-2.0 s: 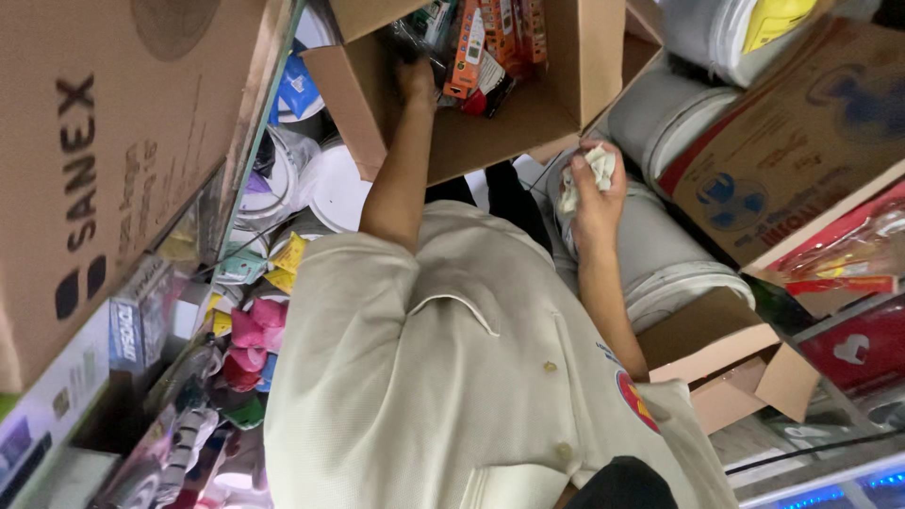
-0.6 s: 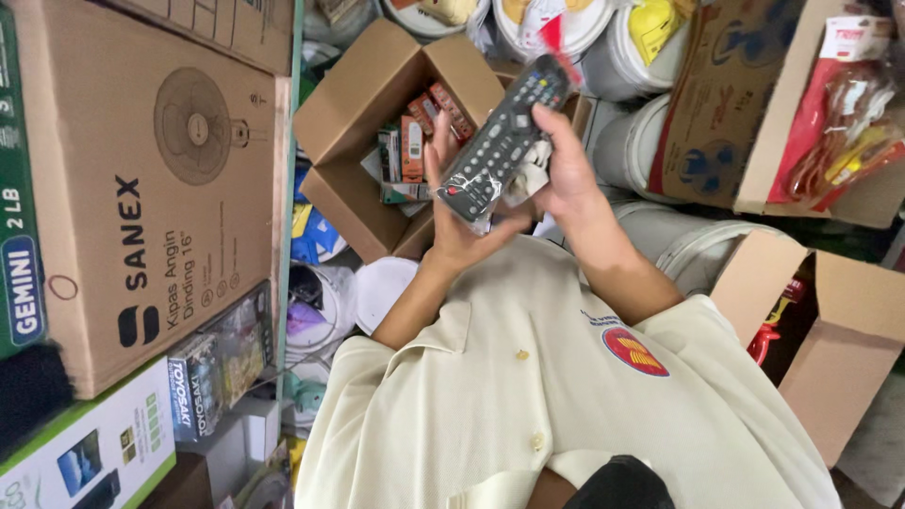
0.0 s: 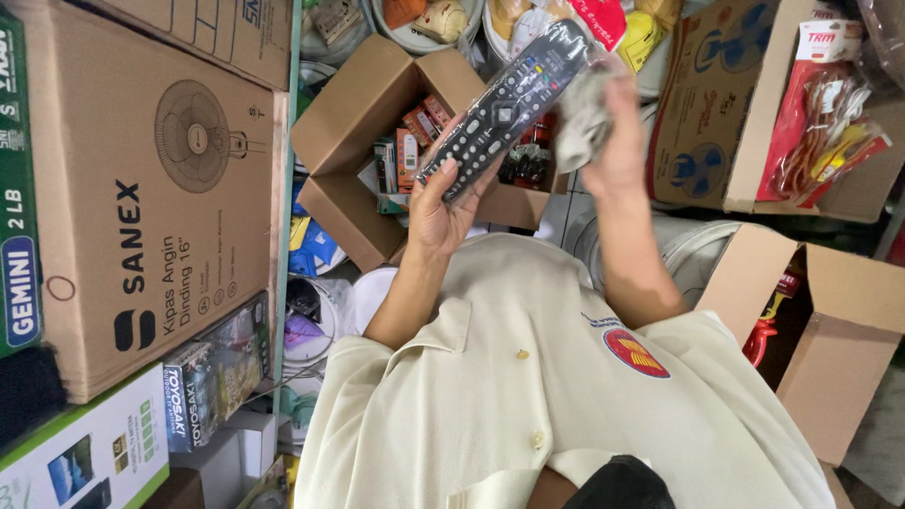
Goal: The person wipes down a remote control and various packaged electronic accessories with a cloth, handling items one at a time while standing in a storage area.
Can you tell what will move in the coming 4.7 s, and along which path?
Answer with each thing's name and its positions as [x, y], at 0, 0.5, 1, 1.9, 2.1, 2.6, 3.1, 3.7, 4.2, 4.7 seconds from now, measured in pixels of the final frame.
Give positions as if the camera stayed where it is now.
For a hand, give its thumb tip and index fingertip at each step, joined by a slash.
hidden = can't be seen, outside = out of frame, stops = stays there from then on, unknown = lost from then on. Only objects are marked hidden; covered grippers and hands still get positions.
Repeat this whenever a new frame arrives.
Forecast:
white wiping cloth: [584, 119] [473, 156] [605, 60] [669, 91] [619, 104] [495, 136] [483, 167] [562, 117] [619, 94] [532, 123]
black remote in plastic bag with red header: [509, 102] [527, 111] [525, 142] [513, 154] [510, 150] [525, 113] [504, 129] [516, 164] [507, 165] [523, 203]
left hand: [453, 161]/[464, 117] [474, 172]/[471, 140] [478, 183]/[486, 143] [449, 196]/[466, 157] [444, 195]/[460, 153] [447, 146]/[480, 118] [435, 133]/[485, 113] [516, 180]/[514, 123] [525, 183]/[527, 166] [545, 212]/[541, 187]
right hand: [610, 90]/[610, 55] [483, 169]/[460, 152] [617, 67]/[596, 43] [657, 102]/[674, 67] [636, 86]/[627, 48] [517, 146]/[498, 114] [499, 197]/[471, 144] [530, 151]/[545, 85] [617, 131]/[631, 65] [508, 133]/[524, 104]

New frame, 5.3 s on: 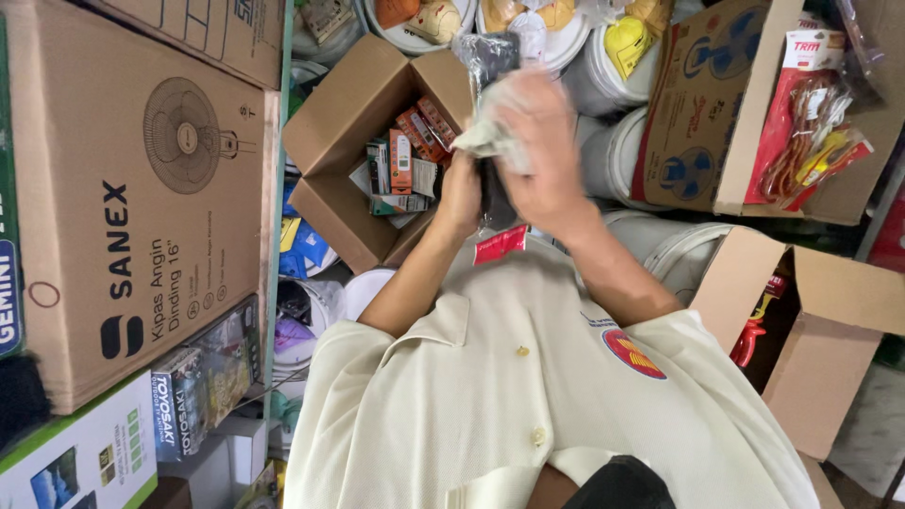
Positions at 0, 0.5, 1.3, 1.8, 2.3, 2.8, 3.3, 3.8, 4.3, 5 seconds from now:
white wiping cloth: [492, 127] [489, 207] [474, 119] [489, 163] [568, 167] [544, 167] [522, 163] [517, 158] [525, 159] [507, 204]
black remote in plastic bag with red header: [495, 141] [442, 106] [476, 122] [443, 104] [398, 97] [384, 94] [415, 109] [413, 111] [405, 103] [449, 129]
left hand: [458, 128]/[496, 123] [404, 93]/[464, 102] [449, 102]/[462, 82] [406, 78]/[458, 86] [352, 80]/[406, 56] [390, 112]/[354, 41] [439, 135]/[394, 59] [430, 132]/[387, 60] [406, 116]/[384, 54] [418, 84]/[440, 94]
right hand: [517, 141]/[527, 101] [500, 207]/[481, 180] [504, 151]/[479, 110] [507, 186]/[497, 151] [603, 148]/[583, 140] [580, 138]/[537, 123] [531, 135]/[513, 125] [517, 144]/[506, 128] [509, 166]/[509, 143] [512, 200]/[502, 175]

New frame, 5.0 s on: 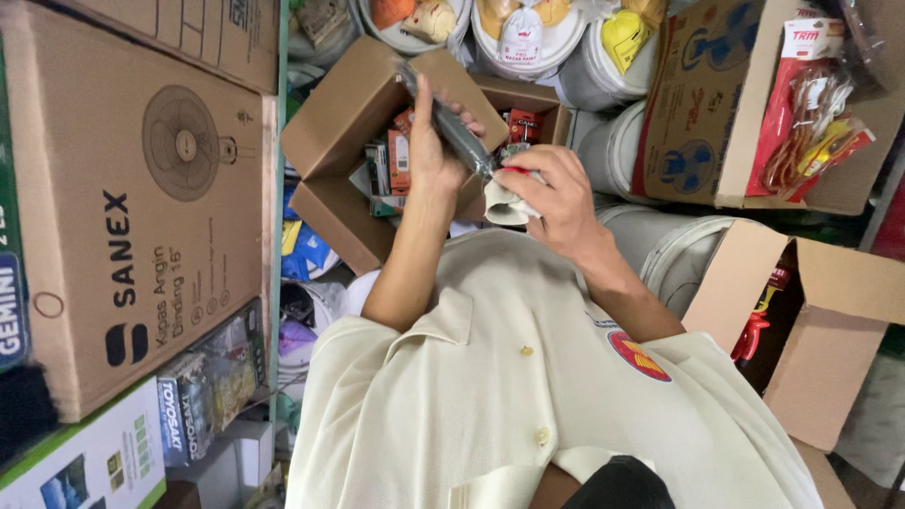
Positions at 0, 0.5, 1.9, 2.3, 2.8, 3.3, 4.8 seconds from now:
white wiping cloth: [509, 201] [543, 160] [476, 94] [476, 154] [575, 211] [575, 164] outside
black remote in plastic bag with red header: [450, 124] [399, 100] [493, 169] [472, 126] [412, 93] [488, 94] outside
left hand: [418, 80]/[440, 89] [387, 99]/[370, 14] [459, 108]/[492, 93] [432, 85]/[491, 96] [315, 69]/[336, 10] [404, 65]/[433, 27] outside
right hand: [514, 197]/[504, 172] [538, 152]/[533, 116] [502, 142]/[478, 89] [504, 203]/[476, 173] [560, 168]/[553, 165] [574, 126]/[574, 122] outside

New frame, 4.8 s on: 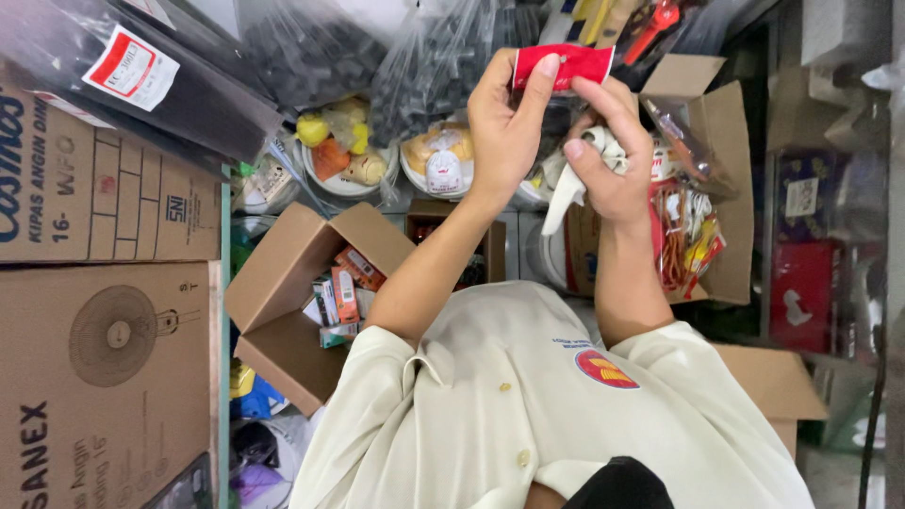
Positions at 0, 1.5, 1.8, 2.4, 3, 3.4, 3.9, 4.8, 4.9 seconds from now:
white wiping cloth: [583, 170] outside [531, 19] [463, 201] [370, 290] [352, 307] [345, 298] [315, 220] [306, 234]
black remote in plastic bag with red header: [559, 78] outside outside outside hidden hidden hidden hidden hidden
orange AC remote box: [353, 267] [353, 267] [353, 267] [353, 267] [353, 267] [353, 267] [345, 269] [328, 270] [338, 270]
left hand: [550, 63]/[554, 65] outside outside [453, 200]/[452, 179] [360, 303]/[347, 279] [337, 308]/[330, 302] [338, 268]/[321, 274] [309, 290]/[288, 257] [319, 294]/[296, 258]
right hand: [571, 145]/[579, 87] outside outside [450, 179]/[444, 166] [360, 289]/[354, 272] [352, 299]/[349, 285] [343, 295]/[343, 281] [318, 218]/[328, 185] [304, 252]/[312, 214]

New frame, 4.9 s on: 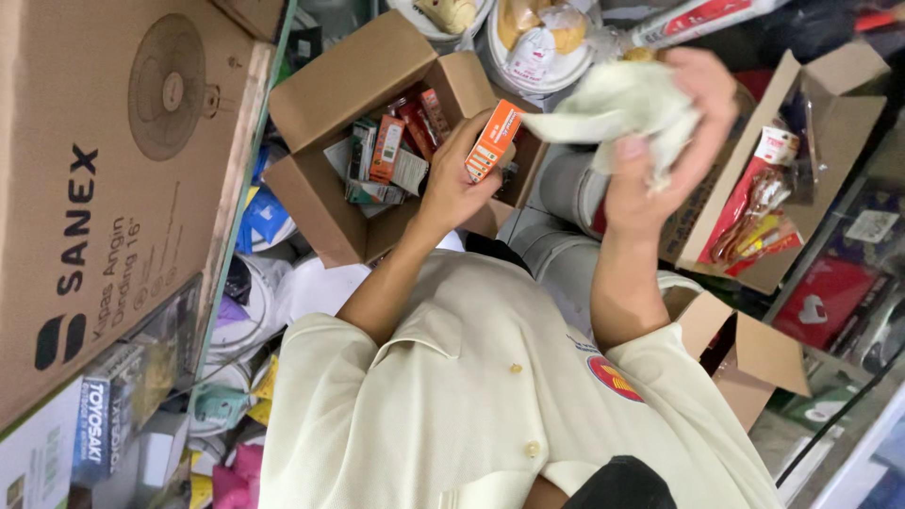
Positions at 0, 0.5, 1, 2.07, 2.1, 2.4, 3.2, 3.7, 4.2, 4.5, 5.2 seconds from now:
white wiping cloth: [625, 113] [674, 185] [612, 262] [606, 239] [606, 237] [606, 254] [629, 181] [715, 224] [632, 218] [647, 217] [649, 188]
orange AC remote box: [492, 140] [533, 188] [513, 149] [542, 141] [542, 142] [560, 152] [578, 187] [529, 152] [555, 188] [547, 171] [596, 184]
left hand: [495, 171]/[494, 116] [532, 182]/[556, 173] [483, 132]/[547, 122] [552, 124]/[565, 106] [554, 123]/[570, 113] [547, 128]/[585, 111] [563, 130]/[579, 103] [502, 103]/[536, 123] [554, 154]/[579, 166] [545, 162]/[572, 166] [593, 176]/[597, 149]
right hand: [612, 138]/[649, 87] [656, 187]/[683, 162] [619, 253]/[622, 232] [595, 236]/[625, 212] [594, 239]/[628, 209] [591, 244]/[613, 219] [636, 196]/[665, 177] [713, 225]/[738, 203] [636, 213]/[642, 191] [645, 214]/[663, 182] [640, 200]/[666, 182]

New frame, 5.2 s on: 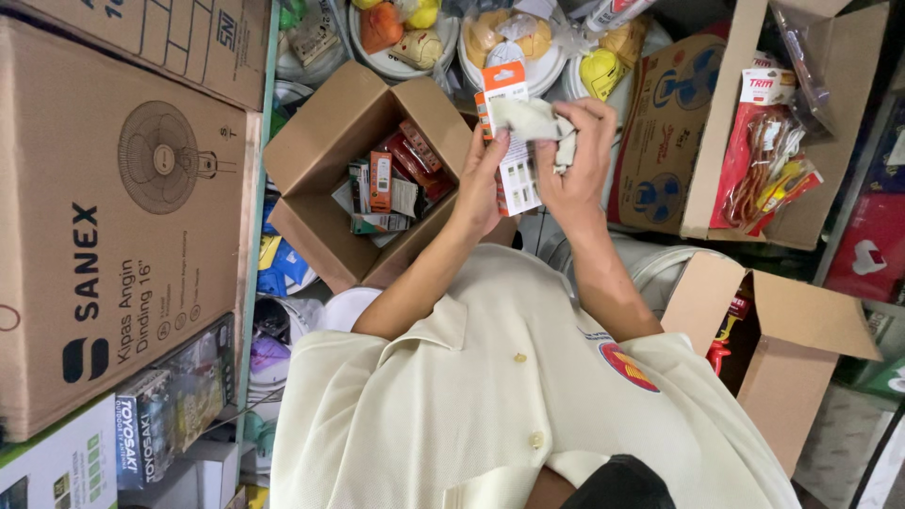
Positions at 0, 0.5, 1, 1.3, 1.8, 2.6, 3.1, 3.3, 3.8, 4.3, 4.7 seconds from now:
white wiping cloth: [537, 124] [536, 199] [562, 184] [577, 165] outside outside outside outside outside [540, 54] [508, 123]
orange AC remote box: [511, 141] [493, 112] [581, 86] [615, 62] outside hidden hidden hidden outside hidden hidden
left hand: [500, 133]/[506, 109] [497, 103]/[474, 65] [563, 140]/[545, 73] [577, 118]/[572, 54] outside outside outside outside outside [536, 49]/outside [475, 120]/[473, 92]
right hand: [532, 138]/[551, 115] [522, 194]/[548, 143] [560, 160]/[584, 127] [578, 143]/[607, 105] outside outside outside outside outside [536, 41]/[531, 12] [506, 105]/[505, 97]

